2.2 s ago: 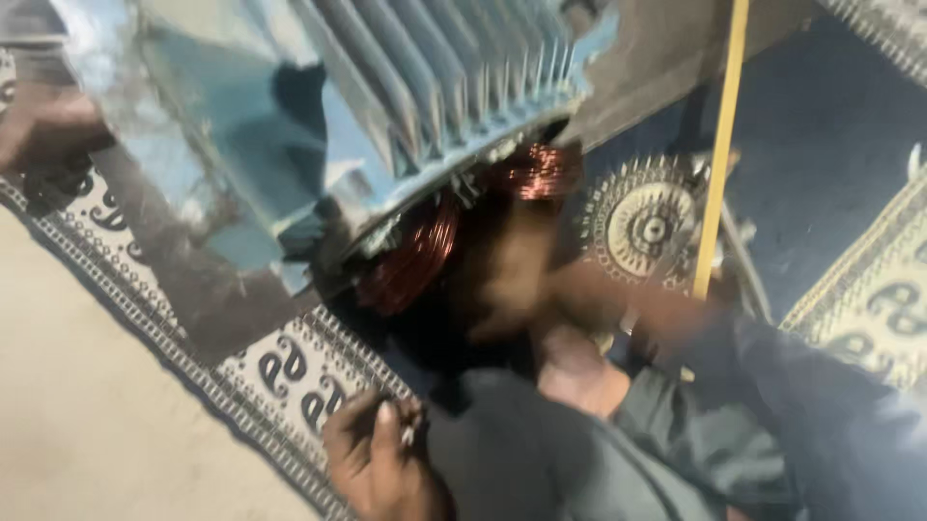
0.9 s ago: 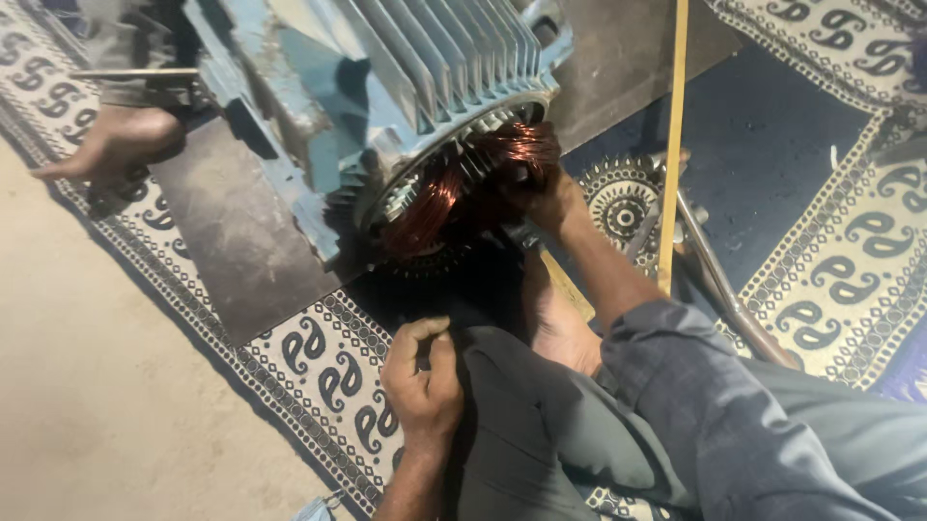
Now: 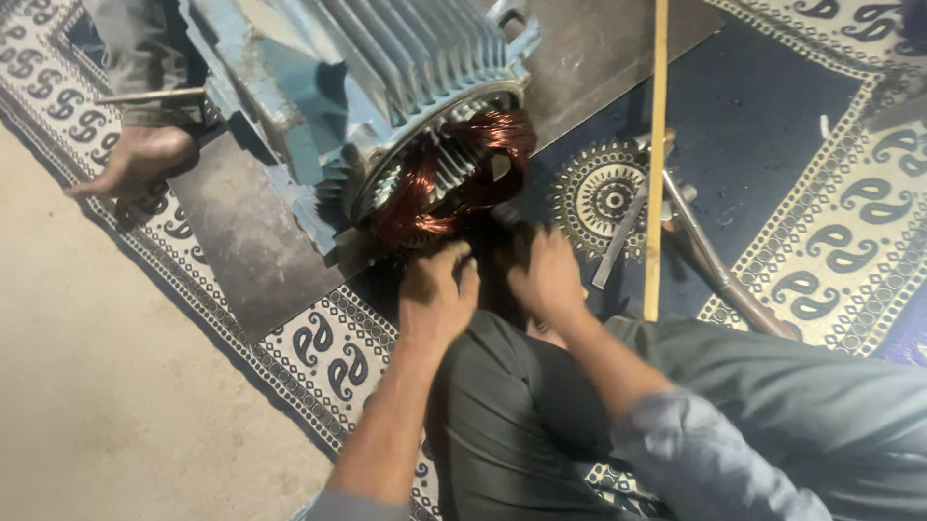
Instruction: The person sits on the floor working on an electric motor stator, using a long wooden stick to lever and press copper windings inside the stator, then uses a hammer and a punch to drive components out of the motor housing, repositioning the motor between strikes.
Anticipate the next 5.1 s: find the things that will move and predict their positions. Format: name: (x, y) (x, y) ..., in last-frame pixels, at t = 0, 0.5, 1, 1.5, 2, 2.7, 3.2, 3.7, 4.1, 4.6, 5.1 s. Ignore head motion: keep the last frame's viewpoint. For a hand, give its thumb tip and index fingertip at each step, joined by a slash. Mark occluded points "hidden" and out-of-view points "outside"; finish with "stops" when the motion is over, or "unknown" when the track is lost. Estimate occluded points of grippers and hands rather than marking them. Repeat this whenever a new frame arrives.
left hand: (474, 261)/(468, 247) (426, 198)/(417, 176) (426, 200)/(419, 195) (434, 187)/(424, 189) (442, 177)/(429, 182) (442, 176)/(429, 183) (440, 176)/(428, 170) (455, 193)/(442, 180) (542, 274)/(522, 227) (561, 286)/(541, 263) (560, 263)/(545, 248)
right hand: (506, 257)/(519, 226) (521, 317)/(550, 273) (519, 324)/(546, 278) (520, 323)/(546, 277) (520, 322)/(547, 277) (522, 321)/(549, 277) (525, 323)/(551, 277) (527, 314)/(545, 279) (548, 315)/(547, 272) (543, 314)/(559, 276) (551, 311)/(558, 277)

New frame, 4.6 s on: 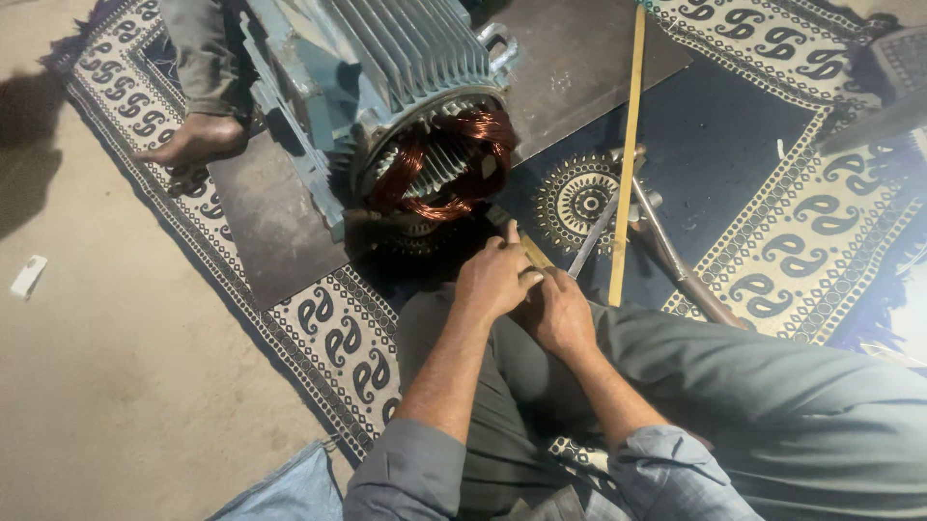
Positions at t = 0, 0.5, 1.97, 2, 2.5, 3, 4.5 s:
blue finned motor stator with copper windings: (388, 90) (388, 90) (385, 125) (384, 125) (390, 125) (398, 126) (398, 124)
left hand: (539, 278)/(524, 258) (537, 254)/(526, 242) (386, 249)/(328, 225) (386, 247)/(325, 224) (390, 248)/(324, 216) (385, 243)/(328, 210) (383, 243)/(354, 225)
right hand: (524, 305)/(539, 271) (530, 301)/(538, 271) (327, 92)/(338, 99) (326, 95)/(336, 100) (296, 144)/(307, 102) (309, 147)/(319, 100) (308, 139)/(299, 102)

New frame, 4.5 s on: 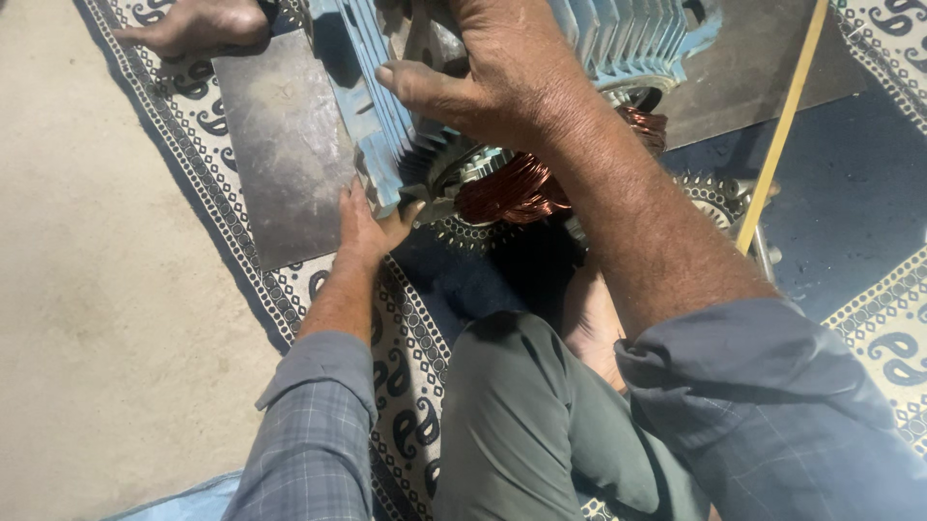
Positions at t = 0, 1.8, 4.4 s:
blue finned motor stator with copper windings: (507, 80) (522, 82) (487, 73)
left hand: (419, 207)/(386, 174) (423, 191)/(400, 167) (450, 242)/(437, 224)

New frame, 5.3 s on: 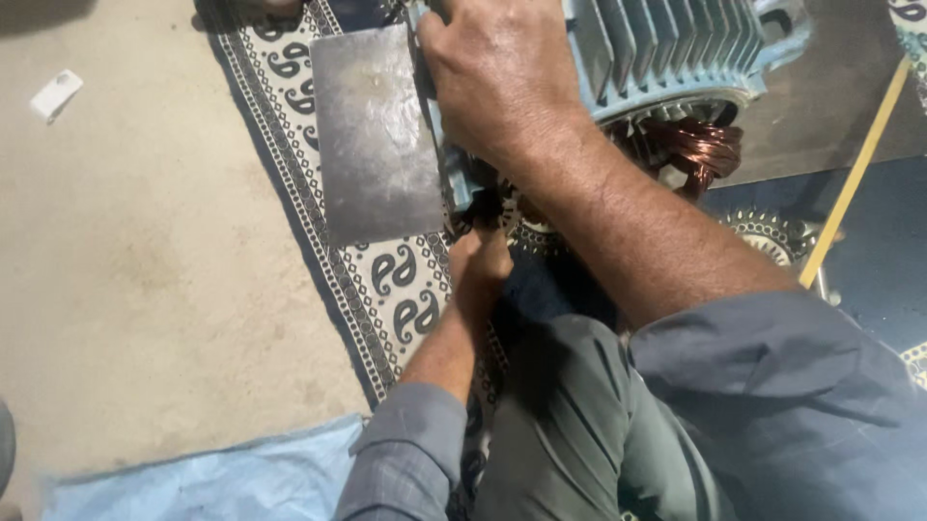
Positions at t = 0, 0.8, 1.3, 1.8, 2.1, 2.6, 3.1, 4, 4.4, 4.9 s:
blue finned motor stator with copper windings: (601, 72) (609, 92) (617, 87) (624, 83) (622, 64) (603, 45) (564, 45) (569, 97) stops
small rusty slotted stator ring: (481, 214) (435, 226) (430, 222) (424, 218) (421, 215) (434, 219) stops
left hand: (498, 239)/(495, 218) (439, 254)/(449, 248) (474, 156)/(458, 139) (430, 245)/(434, 225) (422, 252)/(430, 241) (419, 399)/(382, 364) (410, 458)/(397, 428) (407, 466)/(395, 437) (410, 470)/(403, 441) (375, 381)/(365, 372)
right hand: (459, 48)/(444, 38) (391, 33)/(377, 20) (439, 21)/outside (416, 28)/(412, 18) (439, 36)/(441, 22) (476, 67)/(469, 52) (517, 137)/(477, 34) (677, 453)/(715, 429) (570, 493)/(610, 472) (644, 371)/(628, 327)

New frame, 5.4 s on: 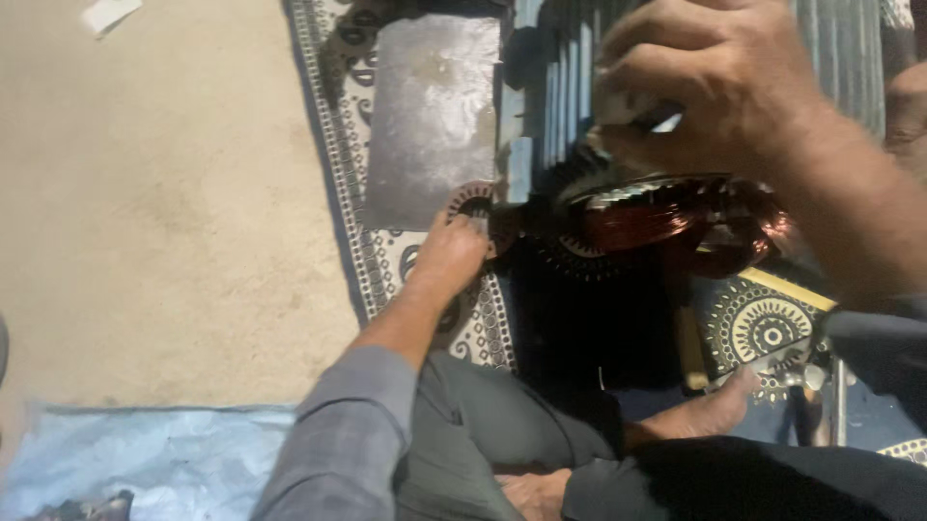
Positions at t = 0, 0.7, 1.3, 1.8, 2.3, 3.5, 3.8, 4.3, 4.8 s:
blue finned motor stator with copper windings: (681, 116) (691, 84) (636, 106) (636, 106) (636, 106) (624, 76) (629, 68) (630, 89) (622, 78)
small rusty slotted stator ring: (475, 213) (427, 283) (431, 284) (432, 287) stops
left hand: (485, 258)/(479, 248) (448, 318)/(432, 295) (455, 308)/(439, 287) (452, 314)/(437, 293) (453, 286)/(435, 266) (715, 75)/outside (802, 67)/outside (830, 72)/(789, 43) (806, 106)/(804, 71)
right hand: (594, 134)/(611, 86) (533, 91)/(555, 30) (582, 371)/(594, 342) (521, 387)/(532, 357) (625, 333)/(620, 309) (710, 231)/(701, 211) (716, 218)/(682, 207) (712, 225)/(681, 211) (675, 230)/(647, 213)

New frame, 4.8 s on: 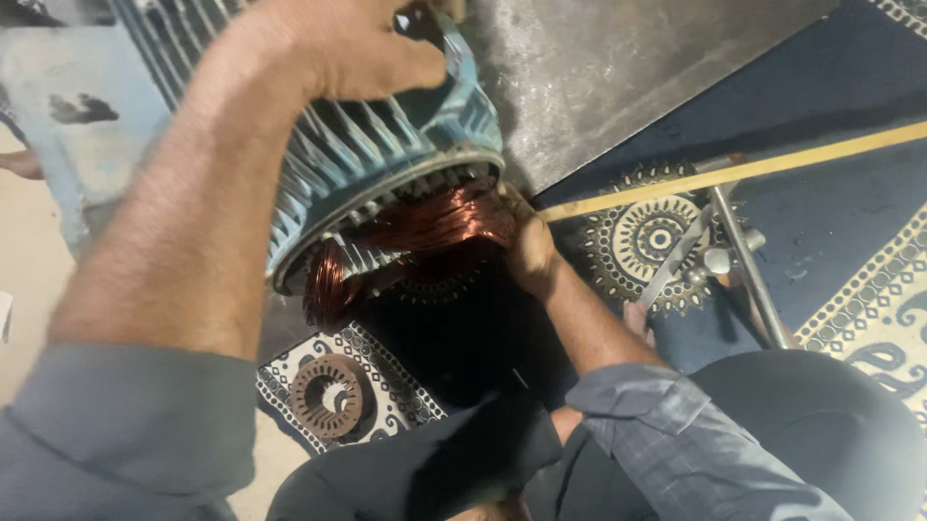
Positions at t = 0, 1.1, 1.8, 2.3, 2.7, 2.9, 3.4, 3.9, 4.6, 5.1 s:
blue finned motor stator with copper windings: (311, 130) (356, 170) stops
long flat wooden stick: (746, 171) (746, 171) (746, 171) (746, 171) (746, 171) (746, 171) (746, 171) (746, 171) (730, 180) (784, 249)
hammer with short yellow wooden handle: (566, 285) (566, 285) (566, 285) (566, 285) (566, 285) (520, 303) (432, 337) (388, 352) (423, 336) (429, 337)
hammer with steel shaft: (749, 260) (749, 260) (749, 260) (749, 260) (749, 260) (749, 260) (749, 260) (749, 260) (851, 245) (815, 357)
left hand: (431, 71)/(417, 32) (389, 341)/(369, 323) outside (281, 501)/(270, 494) (475, 372)/(466, 357) (491, 365)/(475, 344) (457, 352)/(450, 330) (421, 344)/(412, 343) (427, 339)/(442, 335) (441, 351)/(442, 342)
right hand: (505, 191)/(473, 191) (486, 225)/(490, 205) (499, 254)/(498, 234) (603, 158)/(613, 138) (599, 233)/(610, 213) (547, 274)/(552, 256) (600, 344)/(582, 289) (752, 271)/(773, 260) (924, 250)/outside (863, 326)/(877, 303)

